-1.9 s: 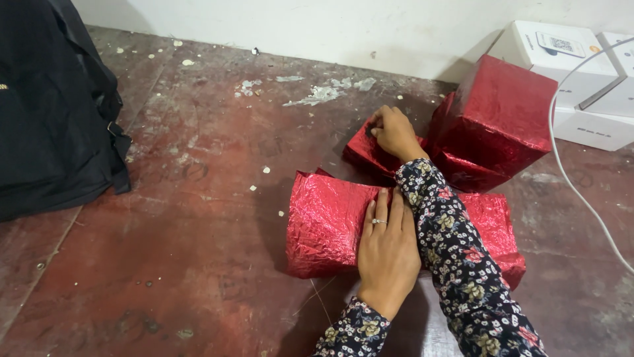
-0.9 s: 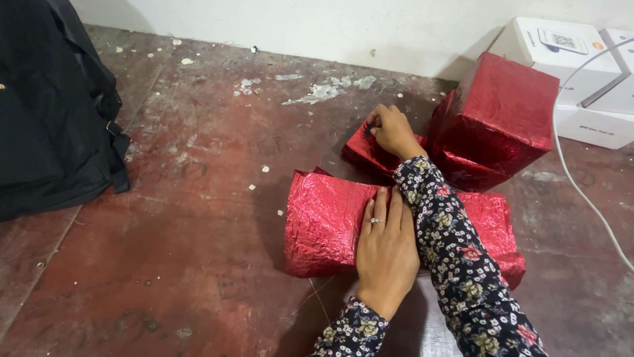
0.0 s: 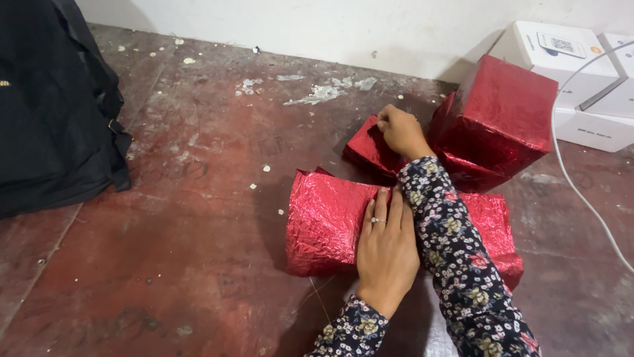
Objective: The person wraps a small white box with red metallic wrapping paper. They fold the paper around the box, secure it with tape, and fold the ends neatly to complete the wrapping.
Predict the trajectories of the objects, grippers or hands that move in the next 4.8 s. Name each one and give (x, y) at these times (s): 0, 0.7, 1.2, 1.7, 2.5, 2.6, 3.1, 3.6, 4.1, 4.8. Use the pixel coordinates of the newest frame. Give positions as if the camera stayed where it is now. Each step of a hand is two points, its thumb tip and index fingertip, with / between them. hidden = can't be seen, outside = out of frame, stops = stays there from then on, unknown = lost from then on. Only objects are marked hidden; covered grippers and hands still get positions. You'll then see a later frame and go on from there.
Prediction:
white box in red metallic wrapping paper: (396, 231) (399, 233) (401, 244) (397, 245) stops
small piece of black tape: (379, 126) (411, 184) (427, 202) (408, 206) (407, 201) (415, 200) (405, 203) hidden hidden (407, 211)
left hand: (407, 226)/(402, 196) (406, 228)/(402, 193) (399, 208)/(401, 201) (397, 209)/(398, 201) (397, 208)/(398, 198) (396, 207)/(397, 198) (395, 210)/(397, 201) (394, 211)/(403, 200) stops
right hand: (381, 122)/(382, 119) (427, 167)/(430, 163) (439, 196)/(444, 191) (416, 194)/(417, 187) (415, 195)/(422, 187) (424, 197)/(432, 187) (416, 201)/(417, 194) (412, 199)/(414, 192) (411, 197)/(413, 193) (418, 204)/(416, 195)

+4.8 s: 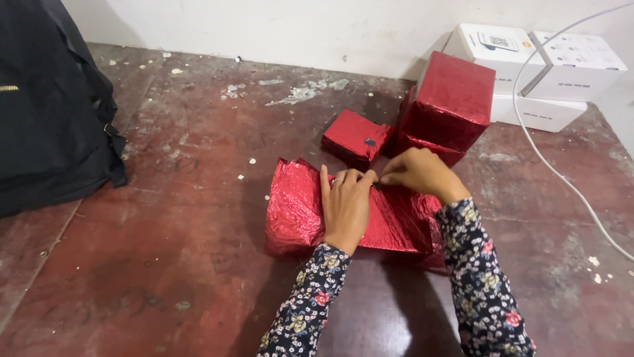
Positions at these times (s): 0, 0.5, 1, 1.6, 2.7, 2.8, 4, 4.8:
white box in red metallic wrapping paper: (368, 214) (370, 216) (368, 217) (371, 221) (383, 206) (383, 218) (379, 228) (383, 224)
left hand: (362, 186)/(371, 177) (366, 185)/(364, 179) (364, 186)/(366, 181) (370, 185)/(360, 187) (353, 225)/(335, 187) (353, 241)/(334, 194) (368, 246)/(336, 179) (355, 192)/(329, 142)
right hand: (386, 179)/(385, 173) (376, 187)/(383, 181) (393, 203)/(385, 176) (417, 297)/(412, 285) (399, 238)/(431, 197) (395, 252)/(433, 206) (458, 143)/(467, 128) (363, 251)/(370, 221)

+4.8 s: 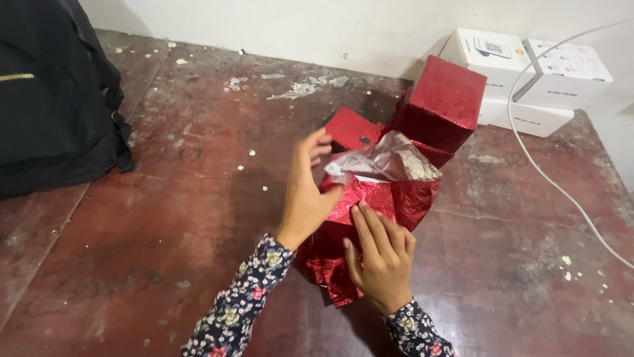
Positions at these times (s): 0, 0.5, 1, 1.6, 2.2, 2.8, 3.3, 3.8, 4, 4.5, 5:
left hand: (343, 179)/(320, 130) (361, 205)/(358, 159) (342, 143)/(312, 125) (370, 213)/(369, 200) (378, 224)/(375, 201) (377, 223)/(375, 201) (377, 220)/(377, 190) (380, 217)/(379, 188) (380, 218)/(380, 188) (381, 214)/(380, 189) (378, 218)/(379, 194)
right hand: (349, 236)/(357, 207) (341, 233)/(358, 202) (337, 233)/(356, 199) (346, 231)/(358, 202) (383, 175)/(420, 109) (390, 123)/(381, 100) (406, 188)/(442, 140) (395, 211)/(436, 185) (420, 181)/(445, 165) (391, 216)/(430, 191) (462, 180)/(486, 177)

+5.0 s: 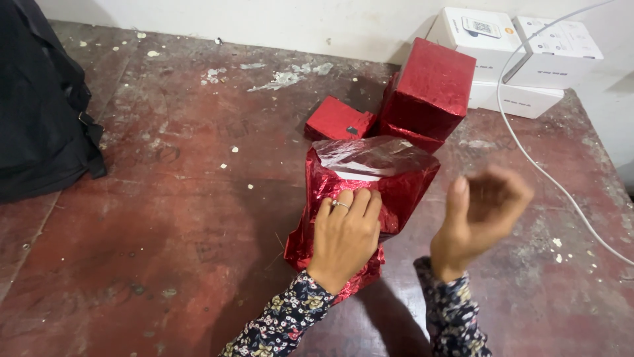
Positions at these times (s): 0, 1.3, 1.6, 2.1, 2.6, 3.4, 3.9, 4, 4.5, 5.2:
left hand: (374, 216)/(374, 192) (312, 150)/(293, 116) (330, 186)/(286, 151) (313, 160)/(295, 130) (316, 172)/(283, 148) (376, 216)/(378, 189) (378, 218)/(382, 185) (380, 215)/(382, 184) (394, 204)/(369, 176) (358, 178)/(362, 150)
right hand: (459, 175)/(484, 171) (340, 227)/(346, 191) (339, 226)/(346, 192) (338, 226)/(345, 192) (336, 226)/(344, 191) (392, 198)/(448, 161) (435, 188)/(449, 174) (413, 208)/(424, 196) (385, 221)/(393, 201) (362, 225)/(360, 199)

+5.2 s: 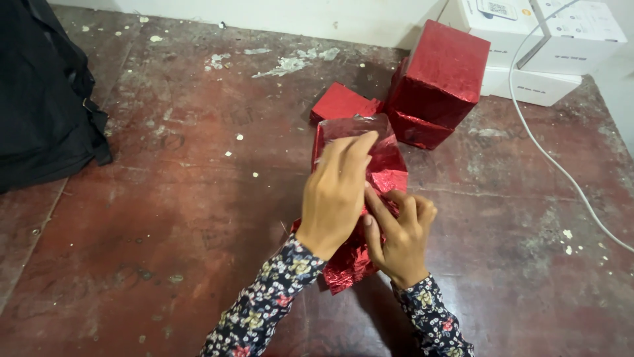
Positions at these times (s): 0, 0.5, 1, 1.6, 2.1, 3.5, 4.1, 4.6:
left hand: (365, 165)/(369, 135) (331, 162)/(316, 138) (321, 201)/(317, 183) (352, 203)/(353, 188) (367, 210)/(361, 190) stops
right hand: (368, 214)/(366, 187) (363, 210)/(357, 178) (364, 211)/(356, 176) (364, 210)/(360, 179) (377, 182)/(370, 172) (362, 157)/(356, 90) (370, 149)/(362, 117) (357, 165)/(371, 95)

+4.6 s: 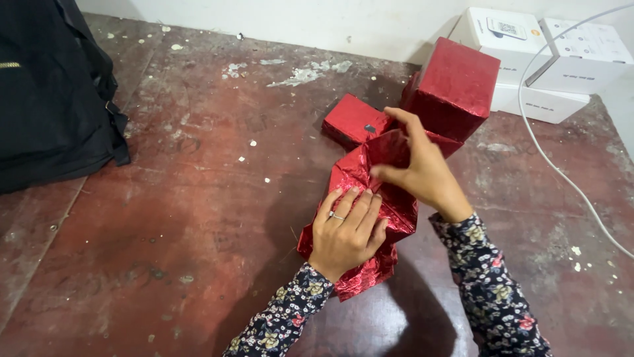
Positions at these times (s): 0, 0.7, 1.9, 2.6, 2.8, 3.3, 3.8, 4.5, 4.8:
white box in red metallic wrapping paper: (369, 208) (367, 215) (372, 216) (371, 218) (372, 218) stops
left hand: (384, 217)/(377, 196) (384, 218)/(378, 195) (366, 228)/(372, 195) (370, 230)/(368, 203) (370, 231)/(370, 203) (367, 226)/(369, 201) (367, 228)/(369, 201) (369, 229)/(369, 201) (365, 219)/(372, 193)
right hand: (371, 172)/(388, 105) (393, 188)/(375, 171) (397, 245)/(372, 224) (387, 210)/(390, 204) (392, 215)/(394, 209) (389, 242)/(397, 241) (387, 244)/(396, 242) (400, 227)/(401, 216) (403, 217)/(394, 197)

